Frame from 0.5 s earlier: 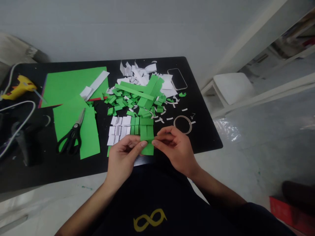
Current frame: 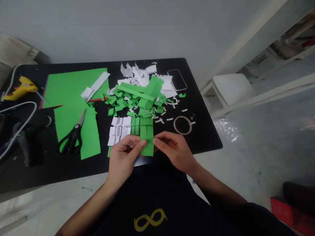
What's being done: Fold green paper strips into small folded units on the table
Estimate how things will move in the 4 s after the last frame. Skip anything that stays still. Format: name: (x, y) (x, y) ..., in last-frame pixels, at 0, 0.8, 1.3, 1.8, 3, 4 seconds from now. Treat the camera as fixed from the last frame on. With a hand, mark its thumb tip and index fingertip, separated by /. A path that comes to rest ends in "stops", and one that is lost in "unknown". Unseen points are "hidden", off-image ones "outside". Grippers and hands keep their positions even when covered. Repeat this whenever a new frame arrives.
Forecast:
green folded paper strip: (147, 138) (147, 137) (147, 139) (145, 142) (147, 139) (145, 145)
left hand: (146, 141)/(145, 144) (146, 143)/(143, 145) (144, 142)/(143, 145) (146, 144)/(143, 149) (143, 140)/(142, 147) (140, 145)/(140, 147)
right hand: (150, 142)/(151, 144) (148, 143)/(151, 142) (151, 143)/(151, 146) (147, 146)/(149, 149) (153, 139)/(151, 134) (144, 149)/(145, 146)

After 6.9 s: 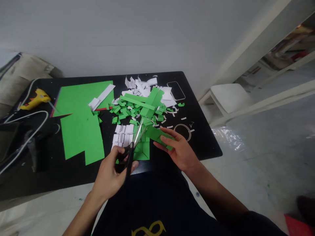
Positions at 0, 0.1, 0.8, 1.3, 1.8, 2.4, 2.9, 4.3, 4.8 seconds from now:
green folded paper strip: (159, 137) (160, 138) (161, 138) (155, 141) (155, 144) (154, 144) (154, 141) (155, 141) (147, 157)
black-handled scissors: (132, 147) (133, 150) (136, 152) (137, 154) (138, 156) (137, 158) (136, 157) (94, 141) (92, 143)
left hand: (135, 161)/(125, 159) (135, 161)/(125, 160) (129, 162)/(126, 157) (130, 164)/(128, 158) (129, 165)/(128, 158) (133, 164)/(128, 162) (133, 163)/(127, 166) (93, 145)/(90, 146) (143, 150)/(141, 154)
right hand: (160, 137)/(161, 130) (161, 135)/(162, 132) (155, 139)/(156, 139) (153, 143)/(152, 144) (154, 145)/(155, 148) (155, 144)/(152, 147) (154, 140)/(153, 145) (154, 140)/(152, 131) (145, 151)/(145, 152)

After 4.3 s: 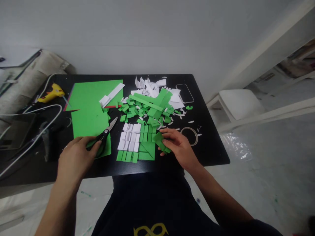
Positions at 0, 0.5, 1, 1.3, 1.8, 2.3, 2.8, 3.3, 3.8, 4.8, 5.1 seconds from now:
green folded paper strip: (162, 142) (154, 157) (148, 150) (148, 151) (150, 155) (150, 155) (151, 155) (151, 155) (153, 148) (160, 134) (160, 135)
black-handled scissors: (103, 137) (102, 138) (102, 138) (102, 138) (102, 138) (102, 138) (102, 138) (102, 138) (104, 137) (99, 135) (124, 155)
left hand: (101, 140)/(98, 141) (150, 150)/(147, 153) (144, 145)/(140, 146) (145, 147)/(139, 140) (147, 155)/(149, 156) (148, 156)/(147, 154) (149, 155)/(147, 155) (147, 152)/(146, 150) (101, 135)/(98, 135) (94, 152)/(89, 146) (124, 172)/(116, 165)
right hand: (161, 141)/(160, 132) (152, 151)/(151, 152) (157, 153)/(153, 141) (152, 153)/(152, 145) (150, 155)/(152, 152) (151, 157)/(153, 151) (150, 157)/(153, 152) (152, 155)/(154, 149) (156, 154)/(159, 145) (162, 141)/(166, 136) (163, 140)/(165, 136)

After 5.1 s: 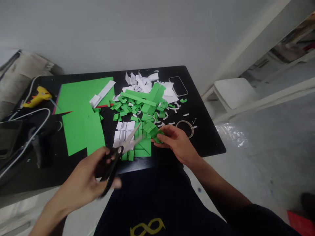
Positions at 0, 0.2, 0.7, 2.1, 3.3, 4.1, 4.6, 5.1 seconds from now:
green folded paper strip: (153, 131) (153, 131) (151, 132) (151, 135) (151, 136) (151, 136) (152, 134) (160, 131)
black-handled scissors: (118, 154) (129, 158) (134, 152) (135, 153) (135, 153) (135, 153) (136, 151) (124, 142)
left hand: (119, 171)/(111, 165) (127, 169)/(117, 168) (126, 164)/(122, 163) (126, 165)/(121, 169) (127, 165)/(121, 168) (125, 165)/(120, 169) (129, 163)/(124, 168) (133, 156)/(127, 154)
right hand: (156, 136)/(159, 132) (156, 135)/(159, 133) (155, 137)/(156, 133) (151, 142)/(151, 141) (150, 144)/(150, 142) (151, 144)/(153, 144) (153, 141)/(154, 140) (163, 130)/(158, 134)

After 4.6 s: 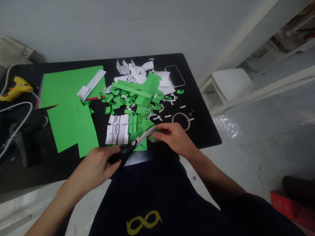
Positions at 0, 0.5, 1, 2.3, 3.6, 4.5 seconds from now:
green folded paper strip: (147, 128) (155, 125) (145, 133) (144, 141) (143, 132) (143, 133)
black-handled scissors: (130, 146) (116, 137) (112, 128) (113, 120) (123, 150) (124, 151)
left hand: (123, 158)/(118, 164) (127, 151)/(121, 149) (141, 142)/(130, 138) (137, 134)/(128, 132) (109, 161)/(106, 166) (110, 163)/(106, 167)
right hand: (148, 135)/(148, 134) (158, 123)/(153, 128) (146, 143)/(156, 136) (144, 144)/(147, 135) (146, 142)/(145, 134) (146, 142)/(144, 138)

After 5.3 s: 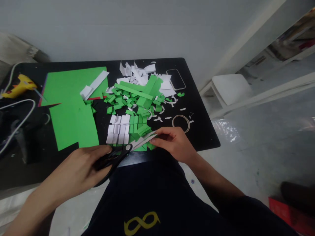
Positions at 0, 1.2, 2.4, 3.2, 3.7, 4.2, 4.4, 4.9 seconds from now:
green folded paper strip: (144, 134) (153, 128) (142, 143) (141, 146) (142, 147) (150, 143) (153, 142) (152, 140)
black-handled scissors: (125, 150) (114, 136) (78, 135) stops
small green paper offcut: (151, 146) (151, 146) (151, 146) (151, 146) (151, 146) (153, 129) (158, 121) (159, 122)
left hand: (112, 161)/(108, 165) (111, 148)/(100, 155) (114, 141)/(113, 132) (138, 146)/(139, 143) (138, 148)/(139, 146) (147, 148)/(152, 144) (149, 147)/(154, 142) (144, 149)/(146, 137)
right hand: (147, 143)/(146, 140) (150, 134)/(154, 133) (144, 148)/(146, 140) (141, 148)/(142, 145) (145, 152)/(145, 145) (160, 134)/(158, 131) (162, 130)/(158, 127) (177, 131)/(173, 114)

